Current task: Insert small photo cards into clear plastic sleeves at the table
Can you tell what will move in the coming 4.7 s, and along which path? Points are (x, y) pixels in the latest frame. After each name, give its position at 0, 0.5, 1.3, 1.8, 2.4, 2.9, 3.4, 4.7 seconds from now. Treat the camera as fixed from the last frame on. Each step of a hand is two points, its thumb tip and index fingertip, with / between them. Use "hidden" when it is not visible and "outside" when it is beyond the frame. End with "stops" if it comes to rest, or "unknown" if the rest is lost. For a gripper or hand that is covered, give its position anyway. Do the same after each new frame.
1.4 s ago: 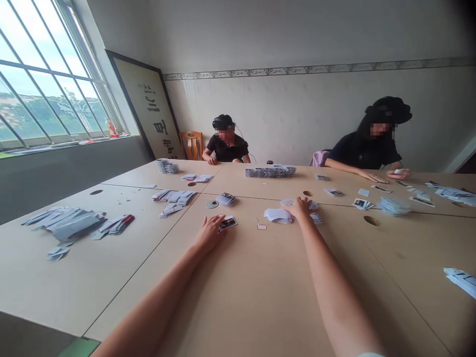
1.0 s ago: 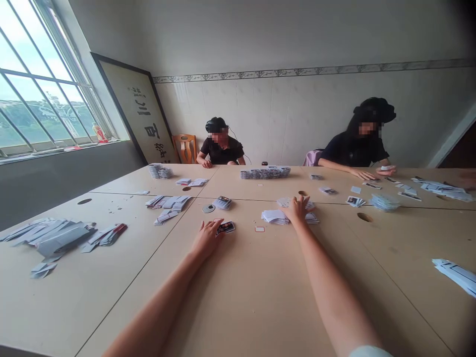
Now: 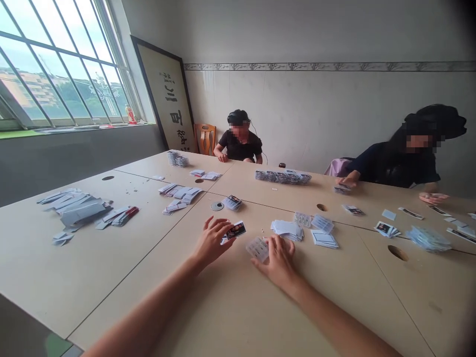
dark photo sticker card: (236, 230) (241, 239) (247, 243) (258, 233) (255, 235) (253, 239) (253, 243) (252, 245)
left hand: (235, 237)/(237, 227) (237, 239)/(242, 234) (237, 241)/(239, 243) (243, 228)/(245, 232) (242, 230)/(248, 230) (254, 239)/(258, 233) (254, 239)/(255, 238) (256, 242)/(259, 237)
right hand: (256, 259)/(265, 243) (263, 250)/(263, 236) (263, 244)/(260, 248) (276, 237)/(274, 230) (265, 230)/(266, 229) (260, 233)/(261, 234) (258, 236)/(259, 235) (259, 237)/(263, 231)

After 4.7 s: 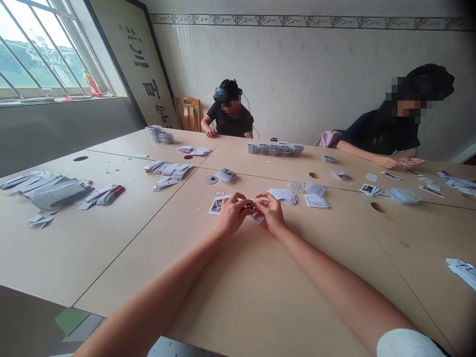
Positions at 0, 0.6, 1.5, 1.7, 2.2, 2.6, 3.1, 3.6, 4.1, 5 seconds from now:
dark photo sticker card: (249, 206) (249, 207) (251, 209) (252, 209) (253, 212) (249, 205) (241, 196) (236, 196) (237, 192) (261, 209)
white backing card with dark outline: hidden hidden hidden hidden hidden (259, 205) (263, 202) (307, 191) (314, 199) (317, 198)
left hand: (251, 208)/(254, 203) (251, 209)/(255, 206) (254, 210)/(255, 207) (254, 210)/(254, 208) (252, 207)/(252, 210) (253, 207)/(253, 209) (237, 192)/(237, 195) (237, 195)/(231, 194) (235, 199)/(236, 188) (256, 210)/(258, 191)
right hand: (255, 202)/(257, 197) (256, 203)/(261, 196) (257, 203)/(261, 198) (257, 204)/(260, 199) (257, 204)/(260, 201) (267, 201)/(263, 202) (273, 201)/(270, 202) (320, 188)/(318, 186) (328, 197)/(329, 193) (273, 204)/(271, 195)

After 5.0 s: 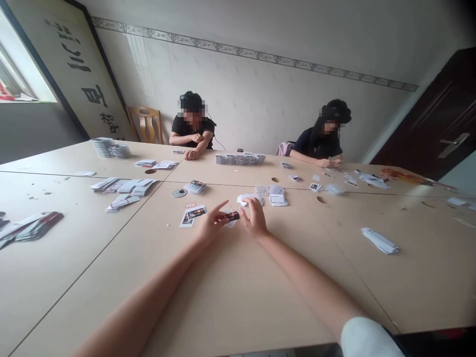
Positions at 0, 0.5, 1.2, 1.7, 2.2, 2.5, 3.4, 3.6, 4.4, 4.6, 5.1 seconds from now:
dark photo sticker card: (232, 216) (233, 217) (232, 216) (242, 201) (246, 189) (248, 189) (241, 193) stops
clear plastic case: (231, 223) (231, 223) (231, 223) (233, 220) (231, 219) (230, 219) (223, 217) (222, 218) (229, 219) stops
left hand: (228, 218)/(229, 200) (230, 219)/(228, 205) (227, 217)/(226, 207) (233, 232)/(236, 213) (231, 223)/(230, 216) (233, 231)/(230, 212) (221, 214)/(220, 203) (223, 216)/(221, 205) (227, 218)/(222, 213) (227, 221)/(223, 213) (229, 219)/(227, 217)
right hand: (242, 210)/(240, 202) (238, 212)/(238, 211) (236, 213)/(236, 214) (245, 204)/(245, 200) (241, 210)/(251, 189) (242, 208)/(252, 189) (240, 210)/(245, 193) stops

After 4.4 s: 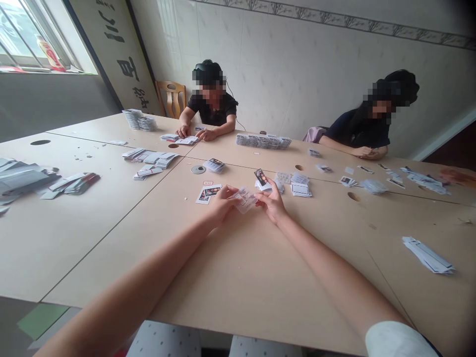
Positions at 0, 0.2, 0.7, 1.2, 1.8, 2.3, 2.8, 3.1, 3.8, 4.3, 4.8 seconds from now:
left hand: (242, 199)/(237, 194) (242, 203)/(238, 194) (243, 200)/(242, 198) (243, 201)/(240, 195) (241, 201)/(239, 198) (235, 198)/(236, 200) stops

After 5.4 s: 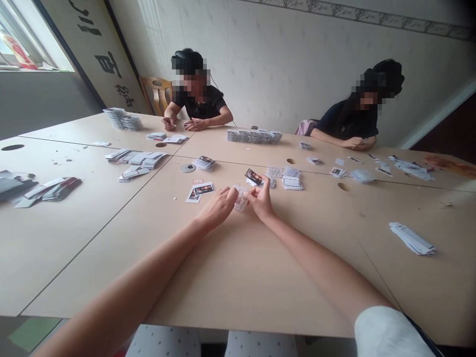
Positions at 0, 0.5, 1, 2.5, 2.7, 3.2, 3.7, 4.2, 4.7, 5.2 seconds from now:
dark photo sticker card: (254, 177) (254, 175) (256, 176) (269, 178) (269, 178) (268, 178) (268, 178) stops
clear plastic case: (240, 198) (241, 197) (242, 193) (249, 188) (249, 189) stops
small red-edged label: hidden hidden hidden (234, 194) (234, 201) (230, 199) (232, 202) (227, 194) (212, 185) hidden
left hand: (232, 199)/(235, 203) (235, 202)/(237, 206) (238, 203)/(236, 204) (228, 194)/(230, 191) (229, 200)/(232, 196) (229, 200)/(232, 198) (233, 204)/(232, 202) (230, 193)/(230, 195) (216, 183)/(221, 177) (153, 162)/(153, 165)
right hand: (246, 193)/(257, 177) (246, 193)/(258, 177) (247, 192)/(259, 177) (259, 185)/(271, 178) (260, 185)/(272, 179) (259, 185)/(271, 178) (258, 185)/(270, 178) stops

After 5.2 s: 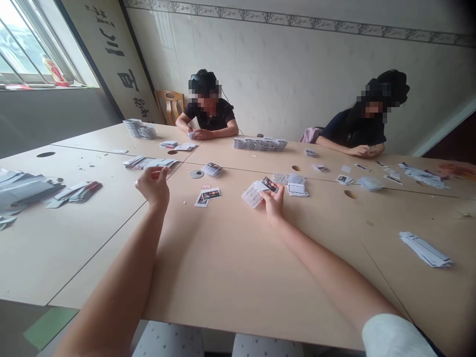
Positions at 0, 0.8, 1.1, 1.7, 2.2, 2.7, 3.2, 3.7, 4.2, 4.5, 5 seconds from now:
dark photo sticker card: (270, 184) (269, 185) (268, 185) (268, 185) (267, 185) (267, 185) (268, 184) (267, 185) (261, 183) (257, 184) (260, 188)
clear plastic case: (252, 196) (252, 197) (252, 197) (252, 197) (252, 198) (252, 198) (251, 197) (252, 198) (247, 204) stops
left hand: (167, 168)/(167, 170) (138, 183)/(135, 181) (131, 177)/(137, 181) (139, 178)/(136, 176) (144, 178)/(148, 178) (141, 177)/(146, 178) (143, 175)/(148, 176) (152, 178)/(147, 174) (221, 182)/(222, 181) (242, 205)/(240, 192) (242, 204)/(239, 195)
right hand: (262, 192)/(272, 185) (261, 192)/(271, 185) (261, 192)/(271, 185) (261, 192)/(270, 185) (260, 193)/(270, 186) (260, 193)/(270, 186) (260, 193)/(270, 185) (260, 193)/(270, 185) (254, 196)/(264, 183) (252, 197)/(260, 184) (263, 188)/(264, 188)

